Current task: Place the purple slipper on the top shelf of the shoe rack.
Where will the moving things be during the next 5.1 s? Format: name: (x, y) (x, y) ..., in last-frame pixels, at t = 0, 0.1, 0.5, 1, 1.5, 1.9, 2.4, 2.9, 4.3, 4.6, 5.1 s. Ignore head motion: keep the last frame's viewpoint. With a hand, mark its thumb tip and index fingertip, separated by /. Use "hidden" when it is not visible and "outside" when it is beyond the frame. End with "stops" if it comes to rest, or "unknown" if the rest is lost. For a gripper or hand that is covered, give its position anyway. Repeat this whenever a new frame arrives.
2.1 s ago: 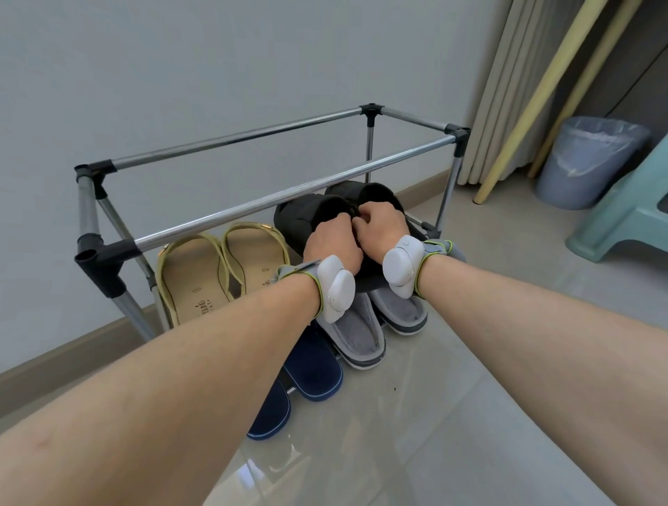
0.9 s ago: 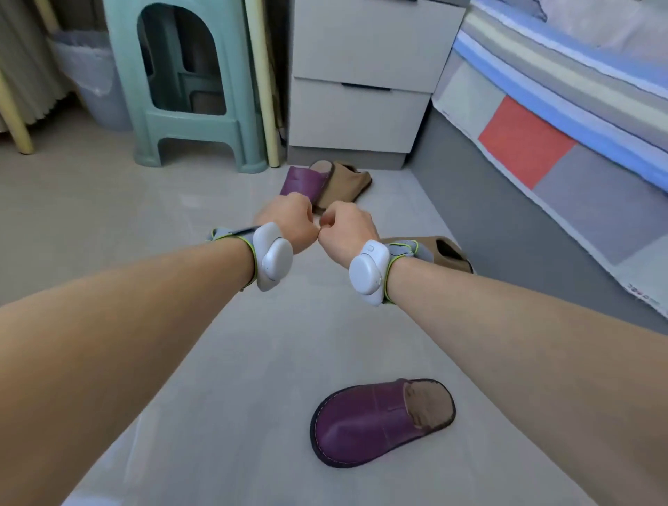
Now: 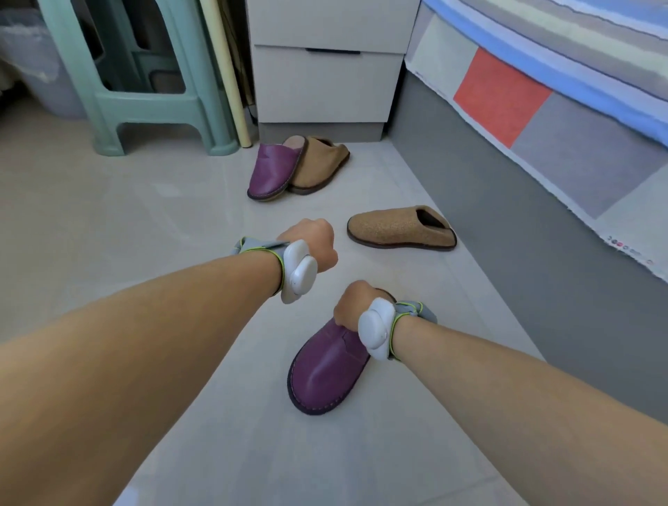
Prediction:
purple leather slipper: (323, 331) (320, 325) (273, 239) (263, 199) (269, 200) (215, 234) (134, 269) (91, 269) (81, 323) (78, 323) (71, 317)
purple leather slipper: (277, 169) (277, 169) (277, 169) (277, 169) (279, 159) (277, 158) (199, 281) (150, 345) (65, 392) (62, 392) (51, 394)
left hand: (319, 250)/(324, 253) (303, 244)/(309, 246) (253, 221)/(265, 221) (254, 209)/(253, 199) (264, 210)/(259, 211) (219, 237)/(209, 235) (127, 269)/(128, 265) (138, 271)/(125, 281) (14, 368)/(14, 342) (70, 404)/(34, 391) (136, 404)/(101, 400)

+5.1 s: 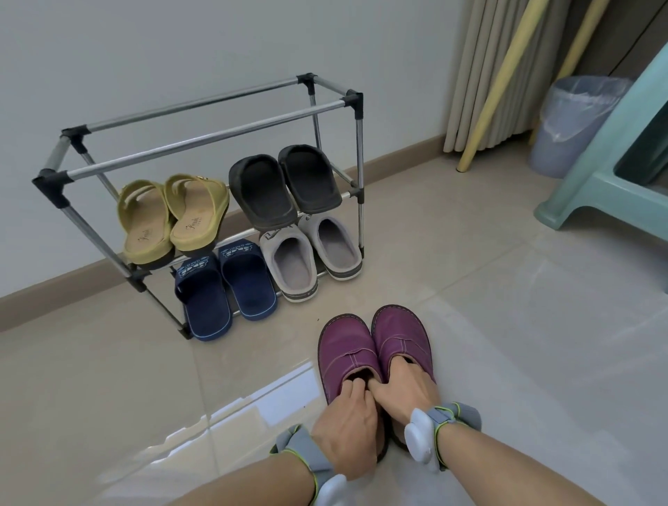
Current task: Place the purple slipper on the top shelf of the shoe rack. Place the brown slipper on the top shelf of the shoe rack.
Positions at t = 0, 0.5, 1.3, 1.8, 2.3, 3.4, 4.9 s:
purple leather slipper: (405, 360) (401, 349) (377, 95) (146, 53) (102, 88) hidden hidden
purple leather slipper: (351, 376) (345, 357) (282, 109) (61, 82) (36, 116) hidden hidden
left hand: (369, 460)/(360, 422) (355, 415)/(354, 392) (301, 181)/(313, 149) (110, 101)/(121, 96) (77, 121)/(87, 120) (505, 146)/(514, 156) outside
right hand: (370, 373)/(389, 376) (367, 350)/(380, 357) (324, 111)/(349, 125) (125, 78)/(139, 81) (82, 97)/(95, 108) (612, 157)/(595, 172) unknown

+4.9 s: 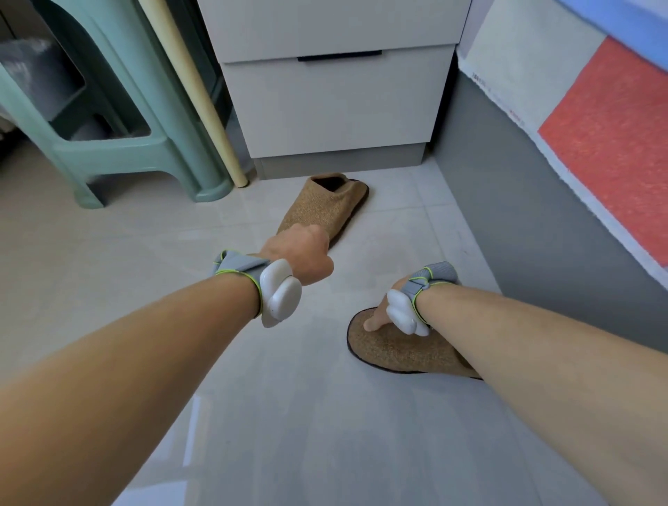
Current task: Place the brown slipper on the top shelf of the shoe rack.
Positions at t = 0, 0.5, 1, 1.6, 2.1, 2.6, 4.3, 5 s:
brown felt slipper: hidden (312, 300) (302, 304) (189, 313) (164, 287) (133, 299) outside outside
brown felt slipper: (324, 211) (324, 211) (324, 211) (304, 228) (197, 311) (150, 368) outside outside
left hand: (313, 254)/(317, 260) (310, 261)/(308, 265) (290, 306)/(285, 302) (192, 282)/(194, 292) (176, 262)/(179, 284) (159, 321)/(160, 323) outside outside

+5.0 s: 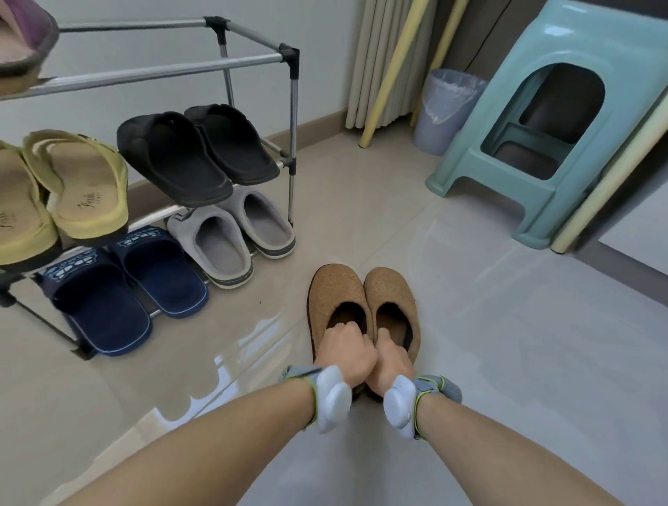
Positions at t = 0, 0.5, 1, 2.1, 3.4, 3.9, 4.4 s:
purple leather slipper: (21, 44) (21, 44) (21, 44) (21, 44) (21, 44) (13, 41) (41, 36)
brown felt slipper: (391, 323) (404, 315) (417, 157) outside outside outside outside
brown felt slipper: (339, 318) (347, 302) (337, 143) (165, 19) outside outside outside
left hand: (364, 333)/(357, 338) (380, 303)/(372, 312) (382, 164)/(367, 186) outside (123, 5)/outside outside outside
right hand: (361, 352)/(374, 346) (373, 340)/(370, 330) (368, 213)/(372, 197) outside outside outside outside

